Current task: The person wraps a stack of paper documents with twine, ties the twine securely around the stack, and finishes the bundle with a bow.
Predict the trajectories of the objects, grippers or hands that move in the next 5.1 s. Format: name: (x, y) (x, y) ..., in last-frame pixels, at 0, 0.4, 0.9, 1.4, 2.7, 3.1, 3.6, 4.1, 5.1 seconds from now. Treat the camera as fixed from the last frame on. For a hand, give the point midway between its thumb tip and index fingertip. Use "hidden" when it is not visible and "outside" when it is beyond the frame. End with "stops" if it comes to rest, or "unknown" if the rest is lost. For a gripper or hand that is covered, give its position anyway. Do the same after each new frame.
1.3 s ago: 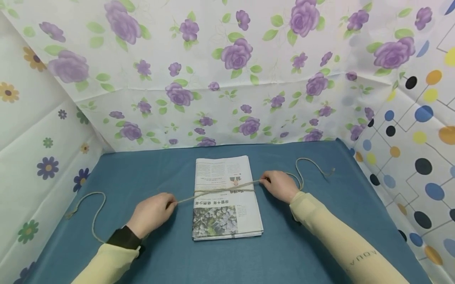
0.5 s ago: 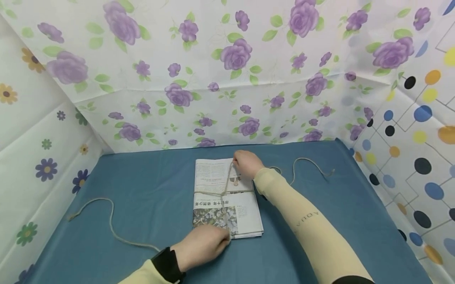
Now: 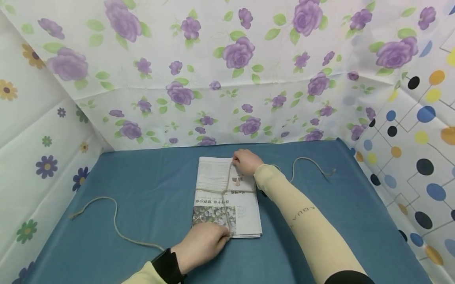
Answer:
stack of folded newspapers: (226, 196) (228, 195) (229, 194) (230, 195) (230, 195) (230, 195) (230, 194) (229, 196) (228, 181)
length of beige twine: (225, 192) (229, 186) (230, 188) (232, 189) (231, 189) (232, 190) (231, 188) (230, 191) (229, 180)
left hand: (227, 237) (200, 219) (188, 186) (187, 185) (187, 189) (188, 189) (186, 187) (185, 188) (180, 177)
right hand: (231, 161) (252, 166) (265, 190) (267, 191) (266, 187) (265, 185) (266, 185) (266, 186) (268, 174)

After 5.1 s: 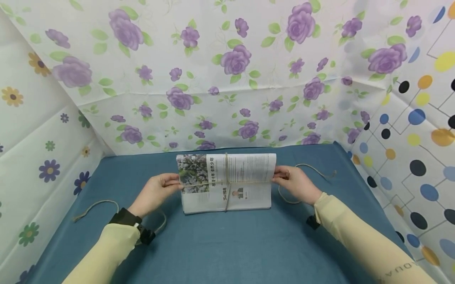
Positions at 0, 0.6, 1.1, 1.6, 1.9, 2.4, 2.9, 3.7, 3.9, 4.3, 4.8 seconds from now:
stack of folded newspapers: (227, 183) (225, 192) (224, 203) stops
length of beige twine: (227, 182) (224, 192) (223, 203) stops
left hand: (180, 180) (180, 188) (182, 202) (184, 202) (177, 198) (150, 190) (118, 209) (115, 207) (120, 193) (143, 168) (186, 167)
right hand: (266, 176) (262, 183) (258, 199) (259, 200) (266, 199) (281, 198) (251, 195) (220, 205) (227, 199) (242, 183) (231, 167)

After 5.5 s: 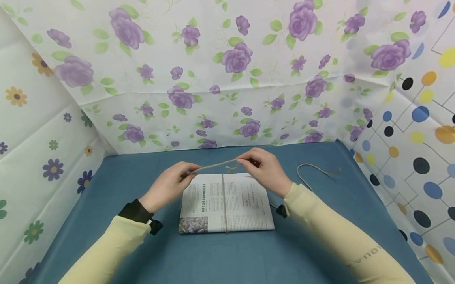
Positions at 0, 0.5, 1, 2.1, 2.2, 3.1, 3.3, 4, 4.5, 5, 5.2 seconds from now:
stack of folded newspapers: (225, 202) (225, 202) (225, 202) (220, 202) (216, 203) (210, 202) stops
length of beige twine: (225, 200) (224, 198) (225, 192) (221, 197) (217, 197) (212, 198) (214, 198) (216, 194) stops
left hand: (197, 172) (194, 183) (198, 189) (204, 205) (200, 205) (206, 199) (210, 200) (216, 203) (227, 204) (248, 216) (257, 220)
right hand: (236, 161) (276, 149) (306, 144) (306, 164) (305, 166) (296, 156) (295, 154) (299, 150) (343, 153) (333, 171) (330, 173)

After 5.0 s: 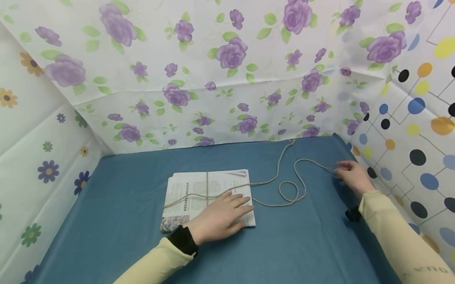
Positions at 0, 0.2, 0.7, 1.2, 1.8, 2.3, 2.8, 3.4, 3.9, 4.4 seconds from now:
left hand: (247, 212) (256, 216) (271, 224) (268, 221) (265, 220) (247, 188) (248, 180) (219, 181) (202, 182) (179, 178)
right hand: (331, 165) (327, 167) (324, 165) (322, 157) (333, 149) (300, 157) (257, 175) (266, 171) (261, 174) (255, 171)

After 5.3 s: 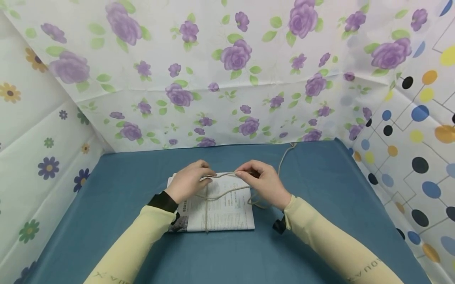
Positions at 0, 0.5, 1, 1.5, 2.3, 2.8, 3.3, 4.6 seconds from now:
left hand: (211, 177) (197, 177) (198, 182) (202, 187) (213, 176) (213, 176) (205, 175) (214, 181)
right hand: (234, 173) (239, 174) (242, 175) (241, 177) (239, 178) (237, 175) (218, 196) (254, 205)

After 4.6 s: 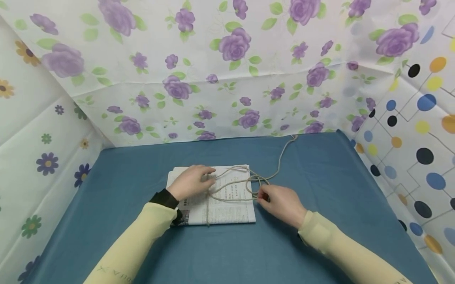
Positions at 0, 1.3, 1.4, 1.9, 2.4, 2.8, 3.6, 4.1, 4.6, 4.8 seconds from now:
length of beige twine: (211, 194) (210, 191) (210, 191) (212, 191) (216, 191) (212, 192) (211, 191) (236, 189) (217, 186) (219, 186)
left hand: (214, 176) (195, 179) (197, 178) (219, 174) (225, 177) (213, 170) (204, 177) (231, 187) (214, 177) (216, 179)
right hand: (255, 199) (281, 196) (285, 196) (300, 198) (260, 189) (244, 192) (278, 187) (280, 192) (297, 179) (298, 186)

